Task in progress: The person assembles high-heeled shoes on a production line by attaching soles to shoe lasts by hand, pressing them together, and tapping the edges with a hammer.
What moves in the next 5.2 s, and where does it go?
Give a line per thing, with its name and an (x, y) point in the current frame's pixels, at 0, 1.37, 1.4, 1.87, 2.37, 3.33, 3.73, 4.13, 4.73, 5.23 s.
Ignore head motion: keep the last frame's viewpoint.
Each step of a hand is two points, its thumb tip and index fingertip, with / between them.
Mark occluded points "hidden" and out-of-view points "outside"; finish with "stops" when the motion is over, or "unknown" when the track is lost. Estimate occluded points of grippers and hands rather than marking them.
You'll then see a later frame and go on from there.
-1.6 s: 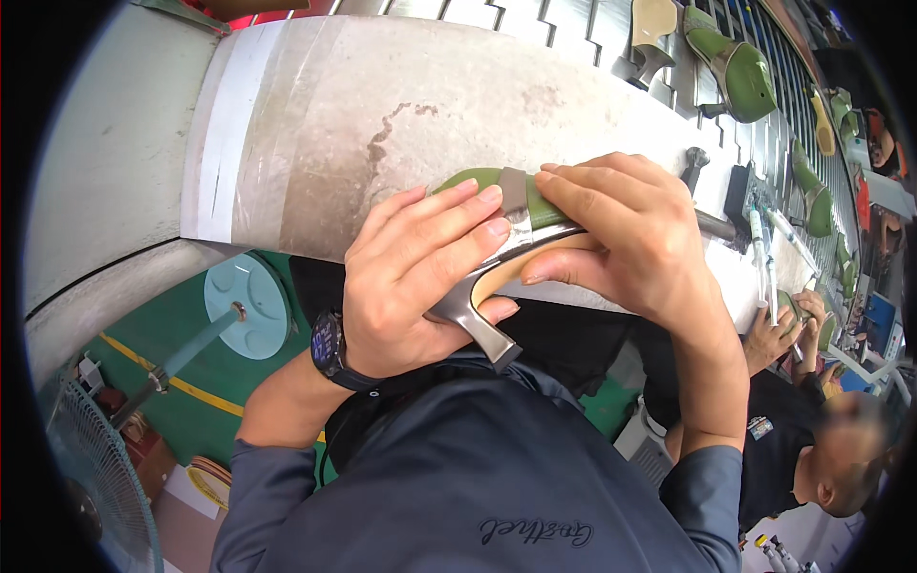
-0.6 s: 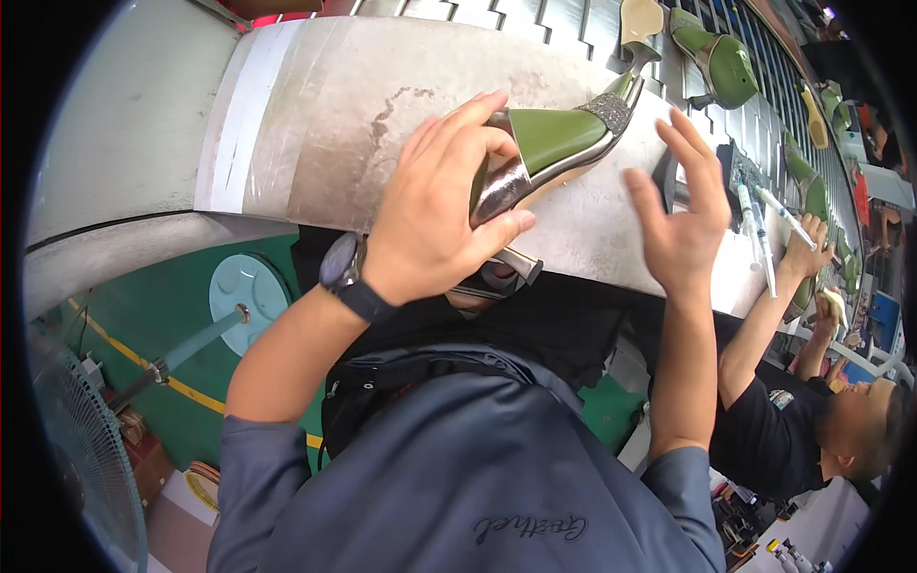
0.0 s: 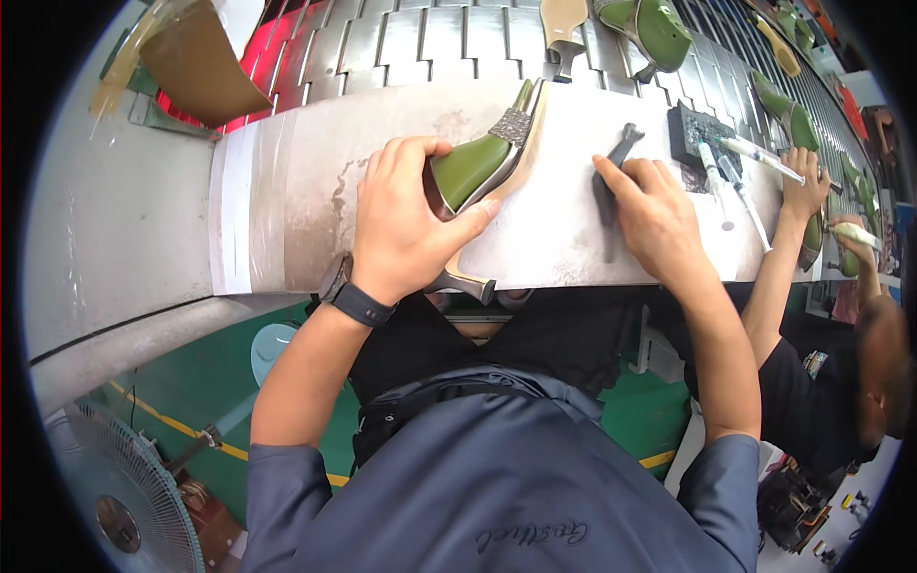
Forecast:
green last with silver high-heeled sandal and attached sole: (473, 175) (488, 175) (488, 177) (493, 176) (491, 172) (468, 175) (499, 170) (497, 168) (482, 140) (368, 238)
cobbler's hammer: (613, 179) (612, 103) (613, 104) (612, 161) (519, 288) (512, 300) (614, 171) (597, 86) (750, 265) (738, 256)
left hand: (478, 202)/(443, 141) (503, 205)/(507, 94) (502, 205)/(506, 95) (508, 207)/(506, 94) (492, 216)/(493, 100) (455, 185)/(450, 137) (513, 194)/(494, 108) (505, 184)/(486, 105) (524, 170)/(500, 14) (516, 279)/(525, 171)
right hand: (631, 195)/(603, 157) (564, 106)/(546, 95) (564, 107)/(545, 95) (558, 174)/(545, 140) (476, 263)/(491, 219) (467, 293)/(462, 249) (576, 154)/(566, 133) (572, 65)/(556, 71) (721, 313)/(685, 167) (665, 363)/(614, 229)

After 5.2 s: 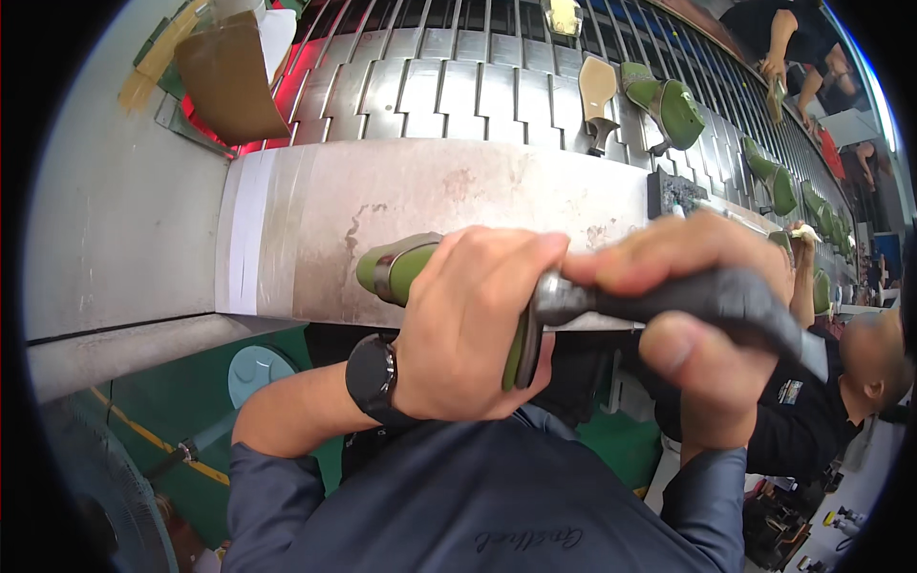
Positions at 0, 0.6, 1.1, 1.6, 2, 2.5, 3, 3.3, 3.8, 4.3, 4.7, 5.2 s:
green last with silver high-heeled sandal and attached sole: (418, 275) (411, 262) (407, 257) (408, 258) (406, 258) (408, 256) (411, 255) (415, 258) (422, 268) (421, 265) (405, 255) (397, 252)
cobbler's hammer: (695, 298) (538, 345) (523, 327) (521, 339) (514, 367) (498, 430) (525, 327) (519, 262) (484, 217) (478, 190) (483, 193) (510, 300)
left hand: (529, 320)/(557, 238) (472, 340)/(424, 301) (465, 337)/(441, 311) (451, 327)/(442, 308) (450, 322)/(443, 303) (473, 332)/(437, 297) (449, 327)/(445, 312) (463, 338)/(450, 321) (465, 350)/(462, 332) (465, 346)/(457, 328) (453, 326)/(443, 311) (460, 324)/(423, 288)
right hand: (651, 359)/(617, 282) (515, 330)/(501, 315) (517, 334)/(495, 311) (488, 356)/(476, 321) (477, 371)/(475, 333) (467, 423)/(465, 392) (492, 343)/(488, 309) (494, 288)/(479, 271) (463, 232)/(456, 220) (451, 211)/(452, 211) (446, 203)/(449, 212) (474, 300)/(464, 279)

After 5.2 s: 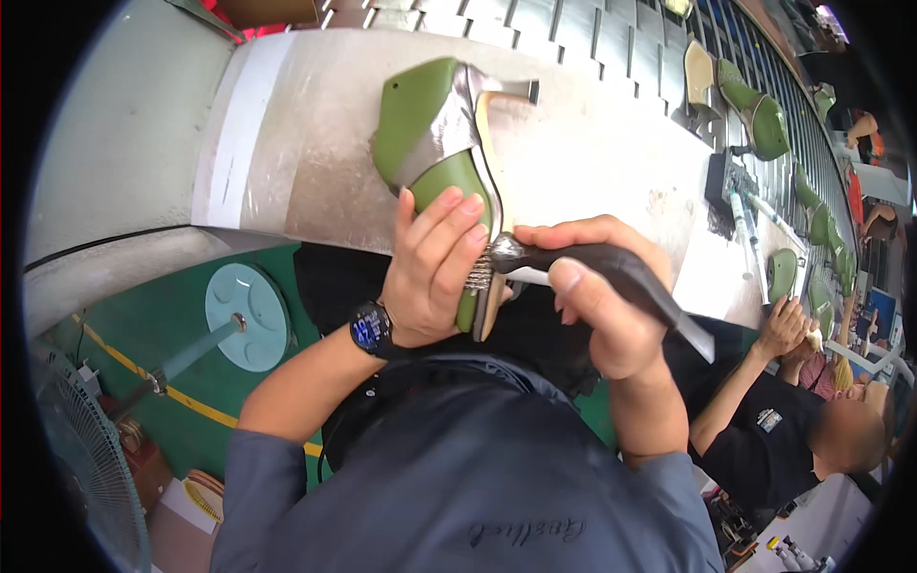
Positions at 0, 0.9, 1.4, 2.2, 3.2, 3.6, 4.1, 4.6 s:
green last with silver high-heeled sandal and attached sole: (447, 169) (450, 183) (452, 192) (445, 183) (480, 42) outside outside outside
cobbler's hammer: (609, 268) (589, 233) (529, 201) (590, 215) (601, 156) stops
left hand: (508, 275)/(480, 224) (470, 62)/(477, 64) (477, 62)/(479, 68) (479, 101)/(473, 65) (492, 51)/(475, 22) outside (381, 194)/(380, 134) (385, 203)/(372, 157)
right hand: (556, 255)/(543, 223) (554, 197)/(566, 127) (520, 175)/(509, 113) (593, 179)/(586, 122) (542, 207)/(580, 157) (560, 200)/(578, 177) (639, 98)/(653, 78) (719, 62)/(718, 68)

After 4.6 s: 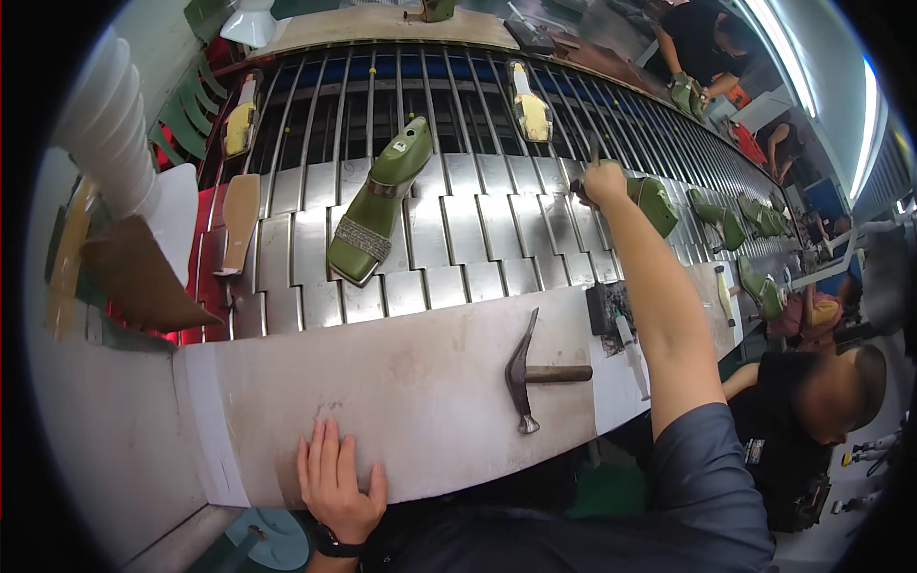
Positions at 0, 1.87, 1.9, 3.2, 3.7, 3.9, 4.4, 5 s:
tan sole with heel: (587, 175) (402, 434) (402, 434) (436, 456) (450, 481) (475, 470) (462, 423) (491, 557)
green last with silver sandal upper and glued underside: (530, 105) (275, 409) (276, 411) (289, 440) (289, 440) (289, 440) (306, 389) (359, 467)
left hand: (375, 463)/(349, 434) (267, 458)/(263, 424) (268, 460)/(263, 426) (433, 507)/(432, 500) (469, 522)/(463, 535) (458, 527)/(449, 520) (303, 385)/(259, 338) (314, 509)/(281, 397)
right hand: (597, 166)/(598, 170) (436, 371)/(419, 354) (425, 389)/(409, 383) (465, 496)/(463, 499) (482, 505)/(473, 510) (484, 472)/(460, 476) (464, 437)/(458, 431) (490, 551)/(462, 539)

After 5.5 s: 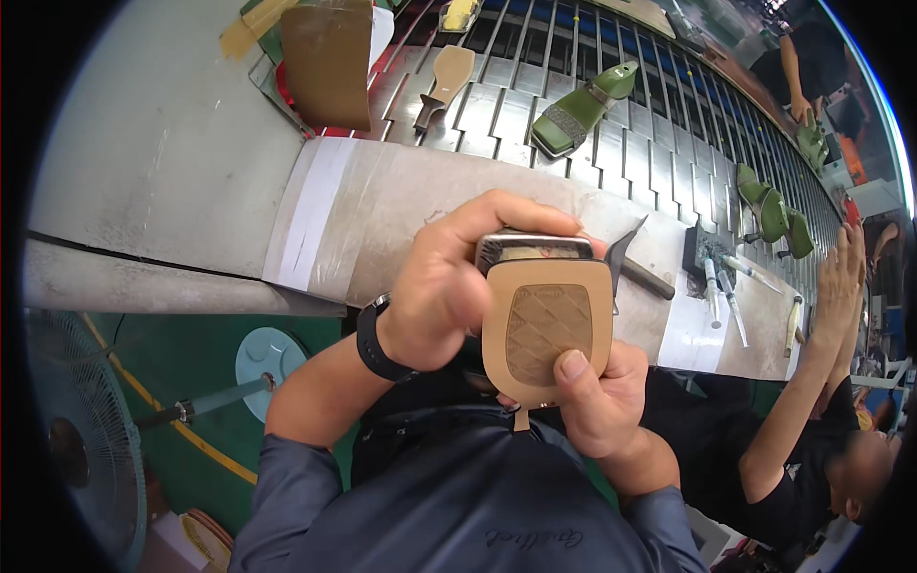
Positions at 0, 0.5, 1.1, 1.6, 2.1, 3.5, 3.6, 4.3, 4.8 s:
tan sole with heel: (545, 332) (537, 335) (533, 355) (548, 342) (595, 278) (391, 373) (384, 368) (353, 284) (360, 273)
green last with silver sandal upper and glued underside: (527, 251) (525, 269) (523, 287) (489, 338) (528, 287) (444, 331) (442, 328) (399, 276) (400, 265)
right hand: (562, 346)/(519, 346) (555, 364)/(513, 360) (540, 373)/(506, 372) (568, 350)/(521, 350) (624, 264)/(575, 259) (414, 408)/(434, 401) (410, 409)/(428, 399) (409, 336)/(430, 336) (404, 309)/(430, 319)

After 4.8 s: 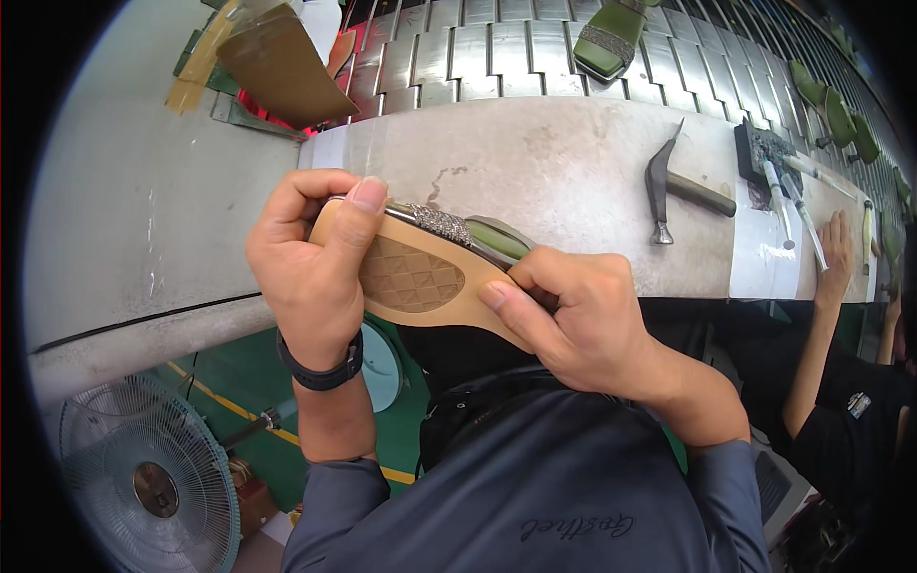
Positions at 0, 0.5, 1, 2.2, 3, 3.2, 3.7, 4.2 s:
tan sole with heel: (437, 282) (578, 287) (522, 252) (477, 317) (514, 248) (524, 248) (542, 245) (538, 241)
green last with silver sandal upper and glued underside: (470, 233) (582, 160) (501, 272) (448, 281) (479, 250) (490, 251) (509, 242) (508, 243)
left hand: (375, 178)/(360, 184) (496, 60)/(550, 39) (315, 177)/(391, 156) (362, 238)/(483, 195) (426, 94)/(503, 108) (477, 99)/(510, 114) (504, 100)/(516, 113) (498, 96)/(509, 110)
right hand: (490, 289)/(520, 292) (548, 239)/(561, 122) (639, 267)/(598, 245) (480, 265)/(462, 240) (490, 164)/(487, 136) (488, 156)/(492, 127) (481, 174)/(536, 165) (507, 196)/(557, 208)

